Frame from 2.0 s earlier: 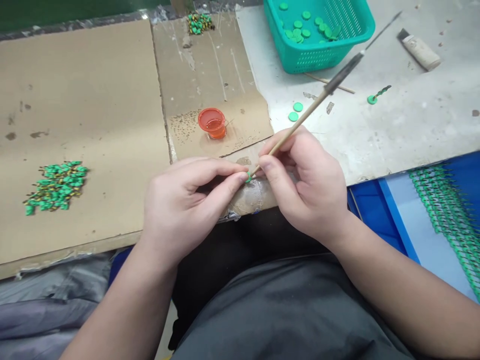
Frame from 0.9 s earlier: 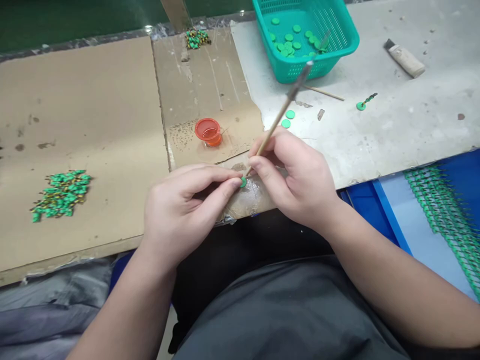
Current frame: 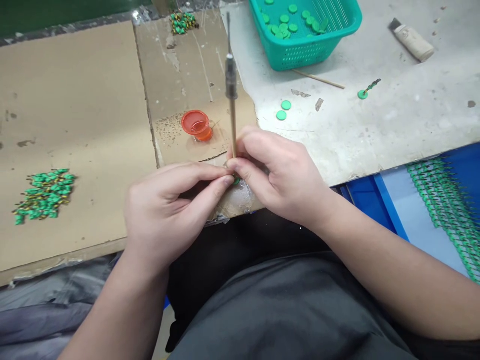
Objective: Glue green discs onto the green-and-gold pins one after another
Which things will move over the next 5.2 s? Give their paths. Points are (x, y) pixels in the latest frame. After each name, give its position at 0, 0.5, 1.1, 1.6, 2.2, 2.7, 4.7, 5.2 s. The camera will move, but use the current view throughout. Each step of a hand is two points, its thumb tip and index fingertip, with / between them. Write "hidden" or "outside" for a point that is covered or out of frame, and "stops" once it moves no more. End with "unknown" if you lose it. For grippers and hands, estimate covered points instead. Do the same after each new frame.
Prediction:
wooden glue applicator stick: (233, 105) (361, 99) (355, 123) (453, 165) (396, 191) (311, 220) (323, 132) (299, 122)
green-and-gold pin with green disc attached: (236, 181) (231, 181) (268, 163) (362, 84) (349, 95) stops
left hand: (226, 177)/(232, 175) (216, 172)/(220, 175) (272, 117)/(269, 138) (390, 64)/(364, 78) unknown
right hand: (234, 158)/(232, 172) (308, 129)/(308, 147) (325, 144)/(314, 163) (442, 167)/(419, 179) (407, 205)/(370, 238) (329, 202)/(283, 235) (303, 108)/(292, 117) (282, 108)/(272, 110)

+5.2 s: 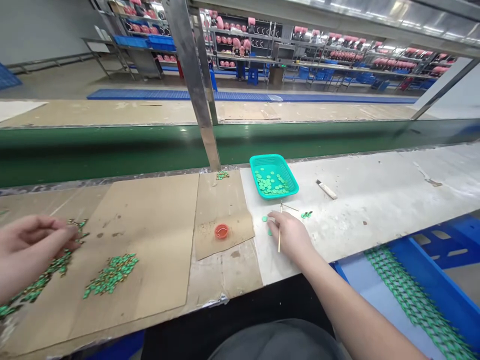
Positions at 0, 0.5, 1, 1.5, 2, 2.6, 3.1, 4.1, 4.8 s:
wooden glue applicator stick: (280, 229) (281, 244) (275, 256) (275, 265) (248, 219) (238, 219) (243, 215) (243, 219) (243, 219)
green disc: (265, 219) (265, 219) (260, 249) (243, 267) stops
right hand: (270, 222)/(265, 221) (269, 235)/(262, 234) (259, 250)/(255, 250) (256, 250)/(249, 251) (226, 227)/(224, 232) (223, 223)/(227, 235) (239, 212)/(239, 224) (222, 227)/(227, 236) (222, 227)/(226, 236)

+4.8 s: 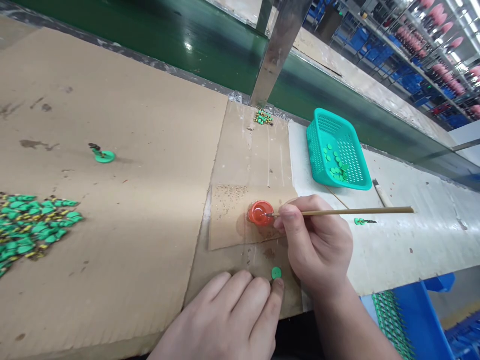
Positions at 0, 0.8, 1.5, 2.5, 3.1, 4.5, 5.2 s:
wooden glue applicator stick: (341, 212) (353, 272) (366, 341) (406, 241) (342, 218) (349, 209) (345, 209)
left hand: (262, 301)/(277, 286) (267, 306)/(279, 284) (273, 312)/(281, 286) (267, 309)/(281, 282) (267, 305)/(278, 285) stops

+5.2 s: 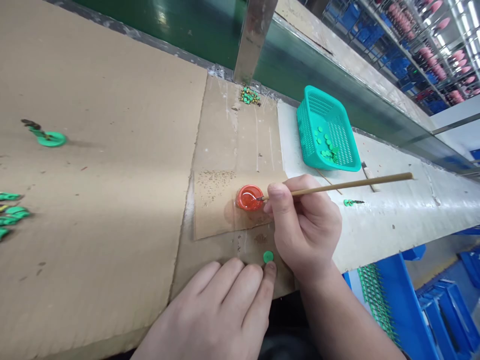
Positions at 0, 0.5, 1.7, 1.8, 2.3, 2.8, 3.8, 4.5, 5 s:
wooden glue applicator stick: (335, 187) (369, 317) (377, 291) (377, 290) (299, 250) (314, 255) (347, 229) (354, 238) (335, 230)
green-and-gold pin: hidden hidden hidden hidden hidden (266, 290) (281, 257) (288, 257) (284, 255)
left hand: (256, 289)/(269, 270) (259, 290)/(271, 271) (256, 291)/(272, 267) (258, 291)/(271, 267) (262, 296)/(284, 280) (283, 298)/(249, 281) (274, 261)/(279, 260) (279, 266)/(292, 267) (272, 263)/(289, 263)
right hand: (269, 187)/(269, 210) (321, 290)/(303, 276) unknown

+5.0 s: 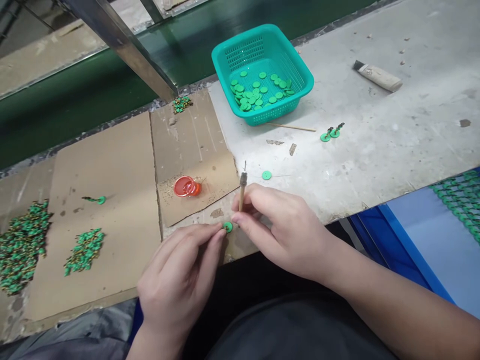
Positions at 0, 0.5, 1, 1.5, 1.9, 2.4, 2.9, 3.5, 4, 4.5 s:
wooden glue applicator stick: (242, 190) (246, 188) (256, 181) (255, 183) (253, 188) (244, 204) (242, 203) (253, 193) (241, 204) (244, 191)
right hand: (233, 215)/(238, 226) (230, 209)/(236, 221) (237, 206)/(240, 212) (236, 208)/(240, 214) (233, 212)/(243, 222) (227, 223)/(230, 232) (225, 221)/(228, 230) (229, 213)/(236, 226) (225, 222)/(224, 228) (228, 220)/(226, 224)

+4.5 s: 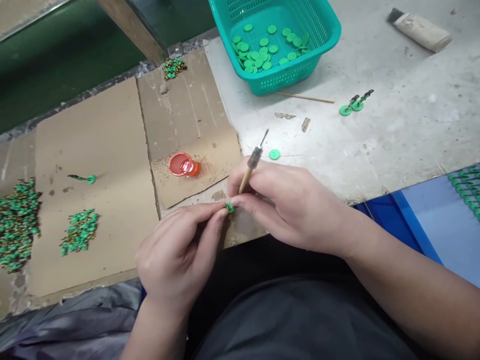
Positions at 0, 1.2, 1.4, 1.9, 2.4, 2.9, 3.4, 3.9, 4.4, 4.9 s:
wooden glue applicator stick: (251, 168) (243, 178) (232, 183) (229, 181) (219, 186) (304, 142) (278, 170) (256, 158) (263, 149) (261, 148)
right hand: (231, 202)/(230, 206) (227, 208)/(223, 210) (225, 207)/(218, 213) (223, 208)/(217, 213) (221, 208)/(212, 215) (249, 187)/(254, 193) (247, 202)/(247, 210) (226, 204)/(238, 219) (230, 200)/(245, 219) (230, 201)/(244, 218)

